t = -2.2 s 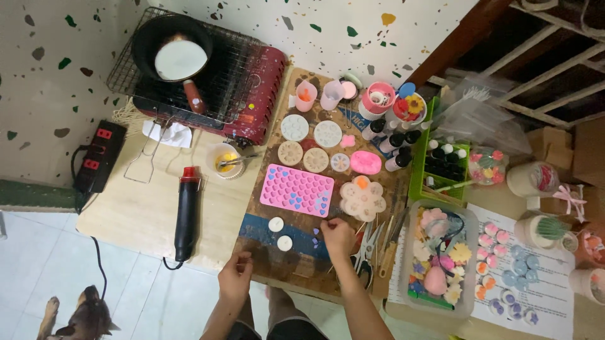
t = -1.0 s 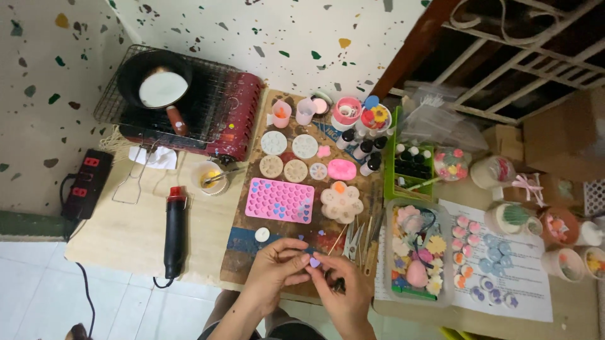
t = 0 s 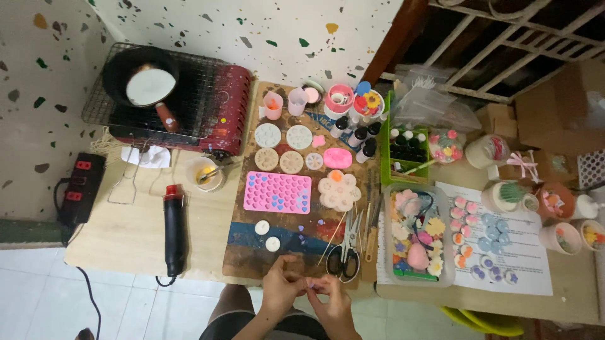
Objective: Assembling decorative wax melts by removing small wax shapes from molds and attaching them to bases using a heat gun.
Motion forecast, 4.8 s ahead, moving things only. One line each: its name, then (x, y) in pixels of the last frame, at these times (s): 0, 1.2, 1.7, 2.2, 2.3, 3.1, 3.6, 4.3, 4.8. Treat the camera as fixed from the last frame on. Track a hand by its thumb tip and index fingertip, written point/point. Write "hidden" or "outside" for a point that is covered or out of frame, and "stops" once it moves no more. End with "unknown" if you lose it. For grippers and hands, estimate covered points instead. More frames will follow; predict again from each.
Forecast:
black heat gun with red nozzle: (174, 231) (167, 227) (196, 255) (228, 287) (204, 274) (216, 245) (228, 251) stops
round white wax base: (272, 244) (272, 244) (272, 244) (272, 244) (272, 244) (265, 243) (260, 243) stops
small purple wax heart: (310, 283) (286, 243) (285, 236) (285, 236) (285, 236) (285, 236) (285, 236) (287, 251) (292, 263)
left hand: (309, 279)/(298, 261) (181, 255)/(147, 237) unknown
right hand: (308, 287)/(323, 276) (286, 246)/(293, 238) (235, 300)/(241, 291) (227, 276)/(231, 263) (217, 270)/(224, 249) (266, 254)/(281, 239) (290, 250)/(296, 239) (286, 257)/(291, 249) (290, 267)/(294, 259)

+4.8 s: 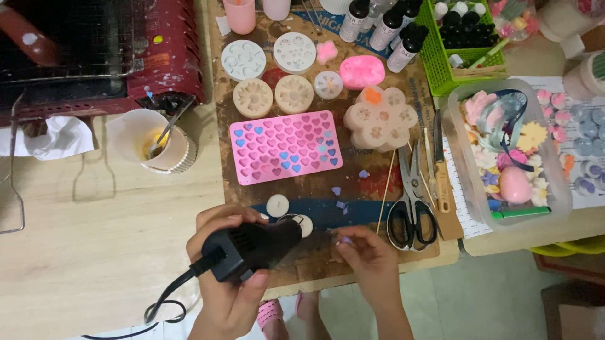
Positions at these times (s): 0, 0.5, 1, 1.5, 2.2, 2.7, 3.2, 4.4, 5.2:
black heat gun with red nozzle: (251, 247) (254, 244) (262, 237) (267, 237) (264, 234) (260, 234) (245, 238) (150, 312) (148, 314)
small purple wax heart: (345, 240) (353, 248) (357, 251) (361, 253) (361, 253) (347, 247) (334, 241) (291, 225) (294, 225)
left hand: (268, 270)/(232, 219) (274, 270)/(237, 217) (284, 260)/(246, 212) (281, 265)/(251, 211) (282, 258)/(249, 209) (278, 259)/(244, 208) (250, 266)/(218, 212) (70, 320)/(109, 306) (58, 327)/(101, 311)
right hand: (341, 246)/(342, 233) (350, 250)/(350, 242) (354, 258)/(357, 244) (356, 260)/(360, 247) (359, 259)/(360, 246) (346, 256)/(349, 241) (334, 250)/(337, 237) (302, 248)/(297, 224) (303, 249)/(295, 225)

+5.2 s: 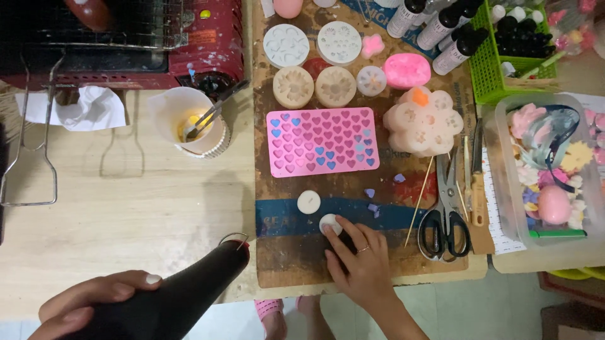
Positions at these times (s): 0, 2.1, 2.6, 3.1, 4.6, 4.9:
black heat gun with red nozzle: (170, 302) hidden hidden (248, 281) (257, 276) (261, 273)
round white wax base: (308, 201) (308, 201) (308, 201) (309, 222) (315, 226) (315, 226)
right hand: (330, 252)/(326, 227) (530, 293)/(532, 292) (316, 220)/(332, 196) (308, 237)/(327, 204) (362, 220)/(372, 210) (359, 221)/(362, 211)

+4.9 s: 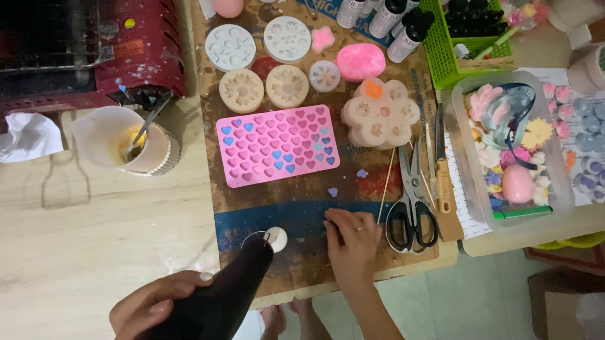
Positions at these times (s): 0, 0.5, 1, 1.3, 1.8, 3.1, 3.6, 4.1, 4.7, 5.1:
black heat gun with red nozzle: (217, 298) (217, 296) (239, 297) (244, 294) (240, 294) hidden hidden (266, 284) (241, 295) (241, 295)
small purple wax heart: (362, 174) (362, 174) (362, 174) (362, 174) (362, 174) (364, 87) (367, 60) (360, 61) stops
left hand: (170, 310)/(167, 294) (170, 296)/(177, 285) (183, 304)/(201, 292) stops
right hand: (327, 224)/(329, 214) (339, 220)/(338, 206) (339, 202)/(349, 185) (330, 200)/(343, 193) (359, 180)/(367, 169) (362, 97)/(370, 84) (368, 66)/(374, 52) (428, 148)/(433, 136) (469, 242)/(473, 237) (472, 251)/(479, 248)

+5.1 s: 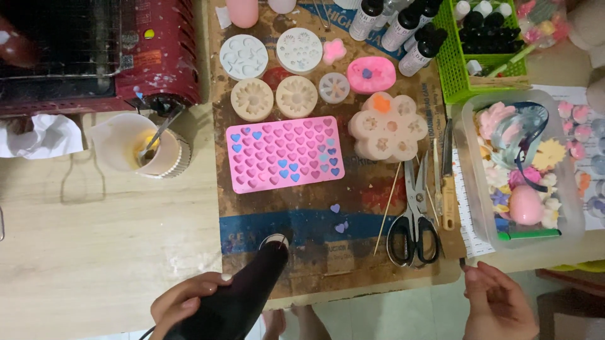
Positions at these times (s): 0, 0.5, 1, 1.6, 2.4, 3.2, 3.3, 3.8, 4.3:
black heat gun with red nozzle: (234, 300) (235, 297) (235, 296) (233, 298) (232, 299) (85, 288) (79, 280) (74, 263) (74, 262)
small purple wax heart: (339, 228) (339, 228) (339, 228) (336, 226) (335, 226) (281, 246) stops
left hand: (192, 299)/(211, 293) (196, 292)/(213, 287) (194, 295)/(211, 289) (194, 296)/(212, 291) (194, 295)/(212, 290) (151, 301)/(124, 258) (149, 295)/(134, 248) (160, 268)/(152, 232) (185, 260)/(140, 232)
right hand: (472, 272)/(479, 269) (466, 274)/(476, 270) (368, 248)/(373, 238) (336, 233)/(345, 216) (334, 233)/(341, 219) (279, 253)/(288, 241) (278, 254)/(287, 242) (280, 269)/(291, 244) (280, 275)/(293, 241)

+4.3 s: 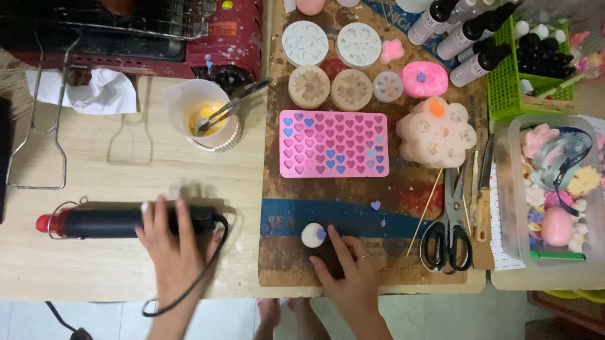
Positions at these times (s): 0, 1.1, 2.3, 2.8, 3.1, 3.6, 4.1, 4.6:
black heat gun with red nozzle: (128, 223) (143, 221) stops
small purple wax heart: (375, 205) (375, 205) (375, 205) (375, 205) (375, 205) (358, 219) (307, 236) (308, 236)
left hand: (223, 236)/(189, 202) (313, 251)/(294, 222) (314, 244)/(303, 222) (313, 244)/(304, 222) (315, 245)/(302, 223) (317, 252)/(296, 217) (310, 255)/(289, 212) (311, 252)/(288, 212)
right hand: (314, 261)/(330, 230) (325, 272)/(328, 232) (326, 272)/(326, 229) (328, 270)/(320, 232) (339, 268)/(334, 229) (359, 220)/(366, 209) (308, 243)/(310, 231) (314, 264)/(310, 237)

